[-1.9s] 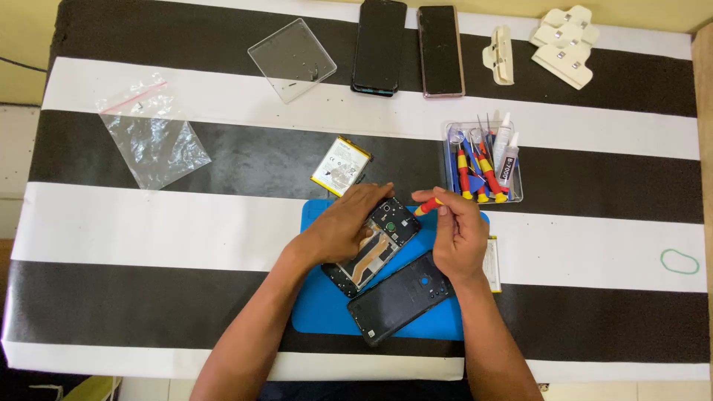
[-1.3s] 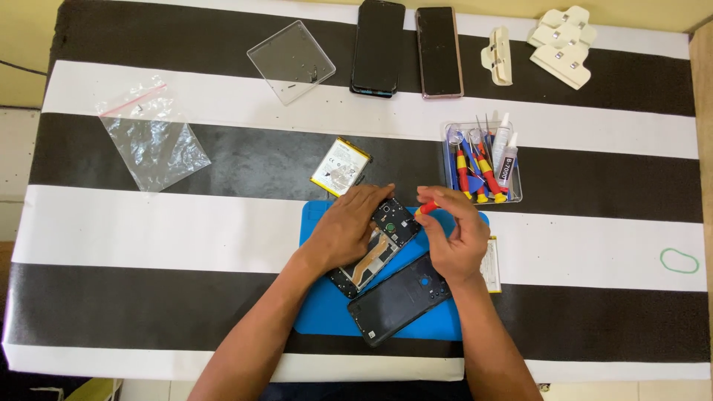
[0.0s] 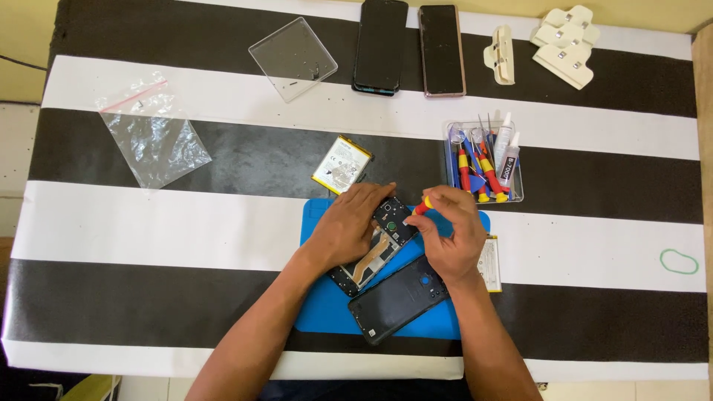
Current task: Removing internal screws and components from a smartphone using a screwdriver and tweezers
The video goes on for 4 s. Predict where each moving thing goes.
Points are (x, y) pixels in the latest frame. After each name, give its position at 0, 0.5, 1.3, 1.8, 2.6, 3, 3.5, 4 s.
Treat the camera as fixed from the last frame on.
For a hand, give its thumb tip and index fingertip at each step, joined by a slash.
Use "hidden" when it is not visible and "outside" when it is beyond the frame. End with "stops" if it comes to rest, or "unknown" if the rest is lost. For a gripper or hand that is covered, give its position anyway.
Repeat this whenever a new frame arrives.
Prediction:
red and yellow screwdriver: (422, 207) (429, 221) (423, 225) (418, 227) (436, 227) (430, 228) (427, 230) (424, 233)
right hand: (417, 208)/(431, 192) (426, 223)/(446, 205) (418, 226)/(433, 209) (408, 229)/(419, 215) (422, 232)/(443, 211) (419, 235)/(437, 215) (419, 233)/(435, 217) (414, 234)/(430, 218)

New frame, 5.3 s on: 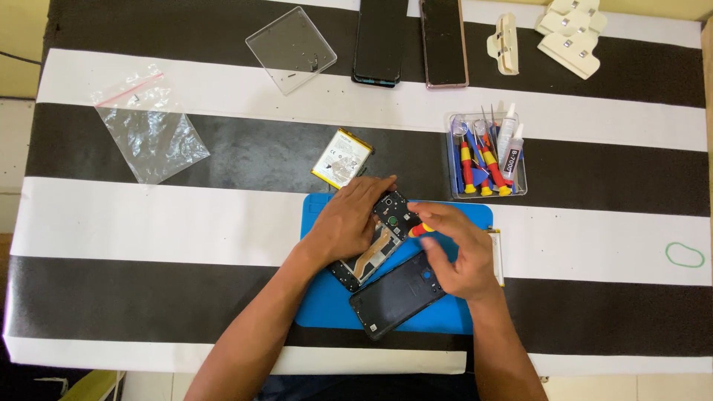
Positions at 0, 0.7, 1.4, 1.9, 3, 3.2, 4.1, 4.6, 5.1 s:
red and yellow screwdriver: (421, 229) (451, 212) (450, 213) (440, 213) (431, 215) (438, 215) (444, 216) (442, 208) (442, 206)
right hand: (422, 233)/(420, 214) (450, 209)/(468, 195) (444, 209)/(463, 194) (434, 214)/(436, 197) (433, 211)/(421, 204) (436, 210)/(435, 205) (441, 216)/(442, 215) (439, 207)/(446, 193) (440, 206)/(452, 193)

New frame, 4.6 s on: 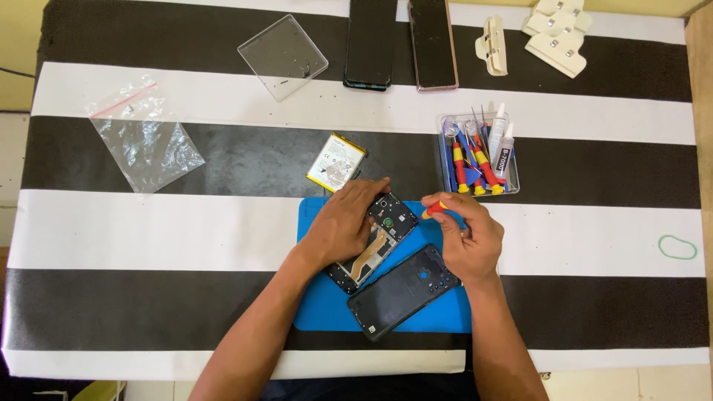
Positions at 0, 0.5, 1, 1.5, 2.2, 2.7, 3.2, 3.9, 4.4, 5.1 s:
right hand: (432, 207)/(438, 193) (433, 206)/(444, 193) (440, 208)/(442, 200) (449, 209)/(453, 204) (425, 215)/(439, 201) (427, 211)/(439, 198) (435, 210)/(448, 203) (441, 210)/(445, 206) (425, 217)/(445, 209) (441, 217)/(453, 213)

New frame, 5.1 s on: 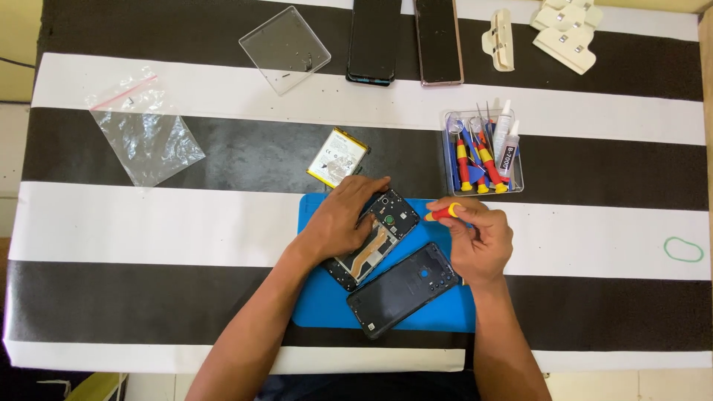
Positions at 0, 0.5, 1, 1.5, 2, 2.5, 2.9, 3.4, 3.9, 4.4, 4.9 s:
red and yellow screwdriver: (442, 213) (442, 214) (446, 196) (439, 201) (430, 204) (436, 202) (430, 206) (437, 203) stops
right hand: (443, 216)/(455, 212) (439, 219)/(451, 214) (432, 202)/(463, 188) (425, 200)/(454, 188) (428, 201)/(440, 197) (433, 200)/(445, 196) (419, 205)/(433, 202) (430, 201)/(444, 196) (431, 198)/(442, 191) stops

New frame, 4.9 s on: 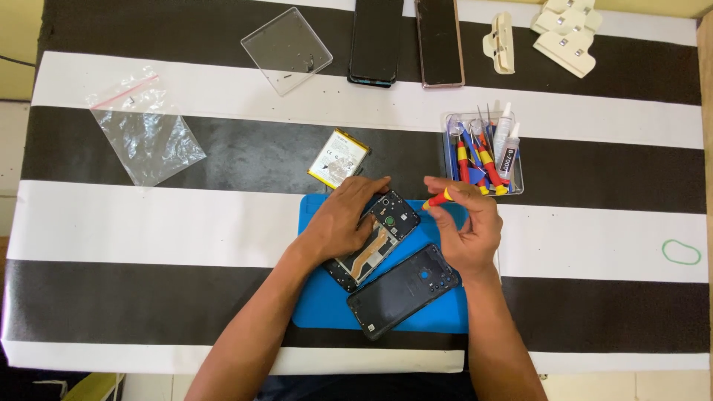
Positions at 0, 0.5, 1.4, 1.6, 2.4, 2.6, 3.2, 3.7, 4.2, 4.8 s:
red and yellow screwdriver: (438, 199) (437, 193) (434, 188) (434, 188) (421, 191) (426, 193) (423, 196) (427, 197) (426, 197) (421, 193)
clear plastic tray of tools: (482, 154) (482, 154) (482, 154) (482, 154) (482, 154) (482, 154) (482, 154) (486, 153) (462, 143) (451, 142)
left hand: (371, 218)/(388, 180) (372, 218)/(387, 180) (377, 218)/(388, 182) (376, 219)/(388, 182) (378, 218)/(388, 181) (377, 219)/(389, 182) (378, 198)/(388, 161) (452, 173)/(453, 161) (432, 150)/(428, 143) (385, 183)/(391, 166)
right hand: (428, 201)/(446, 189) (425, 202)/(445, 181) (431, 190)/(456, 177) (431, 188)/(453, 177) (413, 193)/(434, 181) (428, 193)/(440, 185) (417, 197)/(430, 190) (425, 201)/(436, 193) (420, 199)/(432, 189) (410, 196)/(429, 183)

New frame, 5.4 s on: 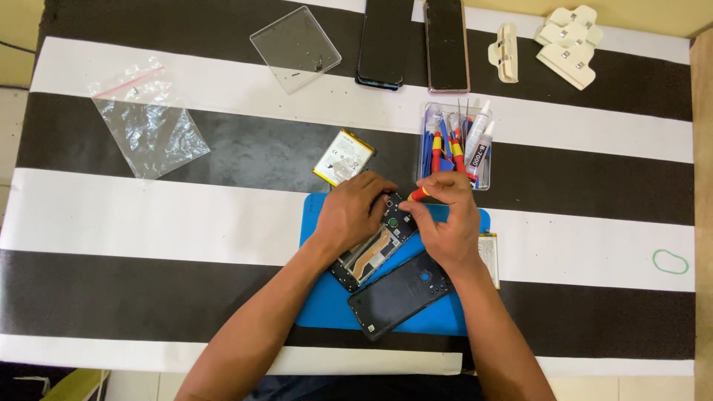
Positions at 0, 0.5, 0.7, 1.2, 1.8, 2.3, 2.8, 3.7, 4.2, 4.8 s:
red and yellow screwdriver: (419, 194) (426, 187) (426, 184) (436, 181) (425, 179) (417, 183) (421, 185) (425, 176) (422, 178) (419, 179)
left hand: (387, 197)/(393, 188) (385, 196)/(395, 188) (384, 196)/(393, 188) (383, 197)/(389, 194) (384, 199)/(387, 197) (385, 199)/(386, 197) (361, 180)/(376, 174) (367, 185)/(381, 182) stops
right hand: (409, 195)/(429, 184) (427, 190)/(437, 173) (418, 188)/(437, 168) (431, 182)/(455, 164) (419, 180)/(441, 168) (415, 184)/(424, 171) (420, 185)/(430, 177) (419, 181)/(438, 165) (411, 185)/(432, 165) (413, 182)/(424, 163)

